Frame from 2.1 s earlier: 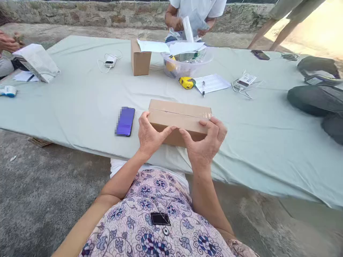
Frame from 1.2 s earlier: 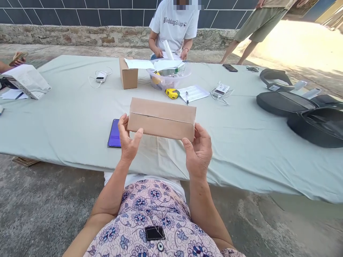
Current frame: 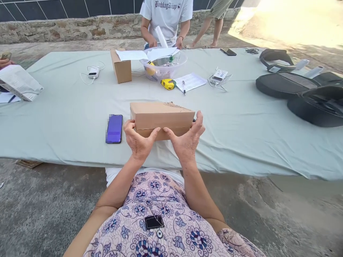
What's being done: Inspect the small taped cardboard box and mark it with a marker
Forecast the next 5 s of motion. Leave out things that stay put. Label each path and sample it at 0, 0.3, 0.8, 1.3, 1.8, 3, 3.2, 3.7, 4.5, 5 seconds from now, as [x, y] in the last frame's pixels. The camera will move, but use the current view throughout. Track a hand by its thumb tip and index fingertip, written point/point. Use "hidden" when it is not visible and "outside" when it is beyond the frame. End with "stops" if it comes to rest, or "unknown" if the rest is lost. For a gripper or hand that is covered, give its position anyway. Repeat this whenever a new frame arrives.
small taped cardboard box: [162, 120] [159, 120] [157, 117] [161, 115] [159, 116] [158, 111] [157, 110] [155, 106] [164, 102] [166, 107]
left hand: [158, 128]/[135, 125] [150, 125]/[129, 122] [135, 121]/[125, 119] [132, 122]/[128, 121] [142, 123]/[128, 126] [161, 130]/[129, 119] [153, 128]/[125, 118] [134, 124]/[122, 115] [137, 123]/[128, 117] [137, 125]/[130, 122]
right hand: [162, 129]/[196, 111] [175, 127]/[195, 113] [184, 126]/[185, 118] [181, 125]/[190, 122] [175, 126]/[187, 123] [163, 129]/[185, 120] [170, 127]/[184, 121] [183, 127]/[184, 120] [186, 128]/[190, 122] [181, 131]/[183, 127]

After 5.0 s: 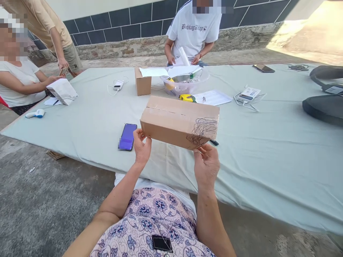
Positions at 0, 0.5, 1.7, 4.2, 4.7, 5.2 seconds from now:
small taped cardboard box: [180, 122] [182, 123] [162, 128] [162, 139] [160, 138] [166, 136]
left hand: [149, 136]/[143, 132] [154, 133]/[148, 126] [138, 131]/[144, 119] [146, 130]/[156, 134] [133, 130]/[144, 122] [150, 151]/[139, 123]
right hand: [195, 148]/[198, 145] [198, 149]/[202, 144] [178, 152]/[199, 134] [168, 173]/[199, 129] [201, 158]/[208, 132] [197, 147]/[193, 138]

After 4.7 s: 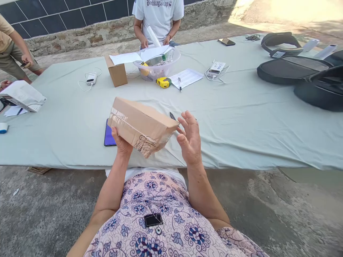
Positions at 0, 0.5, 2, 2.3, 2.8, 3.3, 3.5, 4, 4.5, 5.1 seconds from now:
small taped cardboard box: [142, 126] [146, 123] [154, 122] [161, 126] [160, 124] [157, 126] [157, 125] [155, 123] [161, 111] [164, 109]
left hand: [112, 124]/[123, 114] [133, 141]/[117, 116] [160, 157]/[136, 127] [159, 159]/[137, 128] [151, 138]/[144, 118] [155, 136]/[143, 121] [160, 136]/[139, 127] [143, 132]/[141, 127] [140, 134]/[139, 124] [142, 136]/[140, 127]
right hand: [178, 136]/[182, 111] [175, 127]/[172, 120] [182, 124]/[173, 122] [184, 124]/[180, 127] [172, 130]/[175, 126] [167, 133]/[171, 128] [163, 135]/[167, 131] [168, 133]/[167, 130] [172, 136]/[179, 116] [173, 129]/[190, 107]

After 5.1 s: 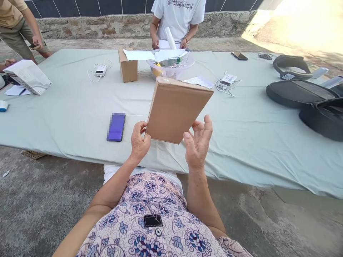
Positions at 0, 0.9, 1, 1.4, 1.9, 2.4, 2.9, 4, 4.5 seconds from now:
small taped cardboard box: [176, 111] [167, 119] [166, 121] [166, 122] [168, 121] [169, 123] [169, 120] [167, 118] [164, 117]
left hand: [147, 135]/[148, 126] [141, 124]/[143, 124] [139, 124]/[142, 119] [142, 124]/[142, 125] [165, 136]/[145, 124] [157, 130]/[147, 122] [162, 134]/[146, 119] [158, 133]/[143, 116] [157, 132]/[142, 115]
right hand: [183, 133]/[204, 114] [181, 135]/[187, 120] [187, 136]/[188, 123] [191, 133]/[188, 131] [170, 135]/[188, 130] [191, 133]/[189, 130] [183, 133]/[188, 129] [175, 134]/[186, 123] [172, 134]/[184, 120]

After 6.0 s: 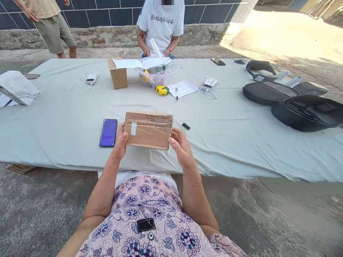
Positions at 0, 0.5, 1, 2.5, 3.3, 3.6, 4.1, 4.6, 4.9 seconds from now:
small taped cardboard box: [148, 131] [148, 125] [148, 124] [151, 124] [144, 121] stops
black marker pen: hidden hidden hidden hidden [170, 127] [171, 129] [180, 124] [163, 131] [161, 132]
left hand: [126, 132]/[132, 123] [132, 133]/[132, 124] [132, 133]/[132, 123] [136, 132]/[134, 123] [130, 129]/[127, 120] stops
right hand: [169, 138]/[167, 129] [167, 139]/[166, 127] [161, 134]/[167, 120] [155, 125]/[167, 116] [172, 123]/[171, 119] [173, 130]/[176, 127] [179, 127]/[180, 126] [163, 136]/[161, 133] [160, 136]/[158, 134]

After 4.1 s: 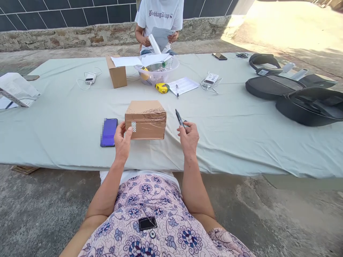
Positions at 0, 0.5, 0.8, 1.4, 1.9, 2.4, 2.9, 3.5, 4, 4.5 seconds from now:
small taped cardboard box: [146, 120] [145, 120] [146, 120] [146, 120] [146, 120] [145, 118] [147, 114] [145, 109] stops
black marker pen: [181, 122] [164, 129] [162, 131] [187, 134] [168, 134] [175, 125] stops
left hand: [131, 126]/[127, 121] [132, 126]/[128, 122] [132, 126]/[128, 122] [131, 126]/[128, 122] [131, 126]/[128, 122] [133, 127]/[130, 124] [134, 127]/[131, 123] [103, 129]/[102, 122] [105, 131]/[108, 136] unknown
right hand: [180, 125]/[182, 124] [164, 135]/[162, 132] [161, 135]/[158, 133] [188, 133]/[185, 132] [169, 135]/[165, 134] [173, 131]/[172, 125] [160, 134]/[161, 120] [167, 132]/[167, 126] [160, 135]/[158, 131] [142, 143]/[139, 136]

